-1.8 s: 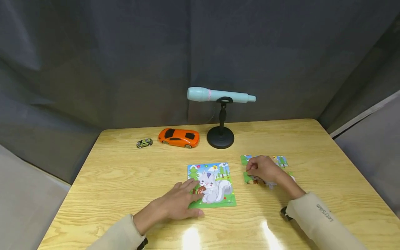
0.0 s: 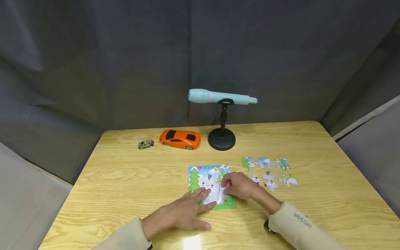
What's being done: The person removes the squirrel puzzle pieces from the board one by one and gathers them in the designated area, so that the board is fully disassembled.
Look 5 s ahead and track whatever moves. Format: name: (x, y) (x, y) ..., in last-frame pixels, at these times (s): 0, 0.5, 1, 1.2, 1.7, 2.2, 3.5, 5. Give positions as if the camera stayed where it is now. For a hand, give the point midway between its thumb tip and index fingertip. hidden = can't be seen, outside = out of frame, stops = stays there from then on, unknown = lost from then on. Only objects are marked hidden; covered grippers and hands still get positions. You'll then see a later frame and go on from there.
puzzle corner piece with white tail and grass: (227, 200) (228, 200) (227, 198) (229, 197) (255, 192) (279, 195) (297, 201) (297, 201)
right hand: (229, 188) (228, 187) (230, 184) (235, 183) (259, 178) (281, 181) (295, 185) (219, 191)

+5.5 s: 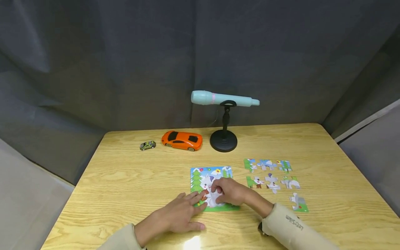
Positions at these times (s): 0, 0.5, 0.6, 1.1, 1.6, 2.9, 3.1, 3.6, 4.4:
puzzle piece with white squirrel body: (214, 201) (214, 201) (214, 201) (214, 202) (216, 201) (262, 194) (269, 198) (278, 204) (281, 204)
right hand: (220, 194) (222, 194) (222, 194) (221, 192) (221, 191) (267, 186) (273, 189) (283, 194) (276, 189)

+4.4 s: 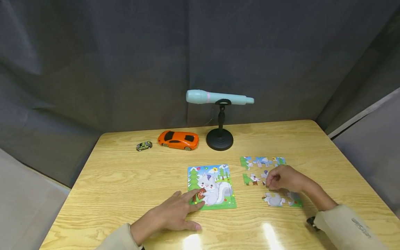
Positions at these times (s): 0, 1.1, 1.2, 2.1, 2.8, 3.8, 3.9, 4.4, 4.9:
puzzle corner piece with acorn and tree trunk: (199, 197) (199, 197) (199, 197) (199, 197) (201, 195) (215, 195) (220, 195) (243, 193) (255, 198)
left hand: (209, 213) (207, 204) (204, 203) (197, 197) (198, 196) (200, 198) (200, 198) (203, 199) (203, 199)
right hand: (272, 185) (216, 188) (213, 188) (206, 188) (204, 189) (221, 183) (226, 183) (249, 181) (261, 188)

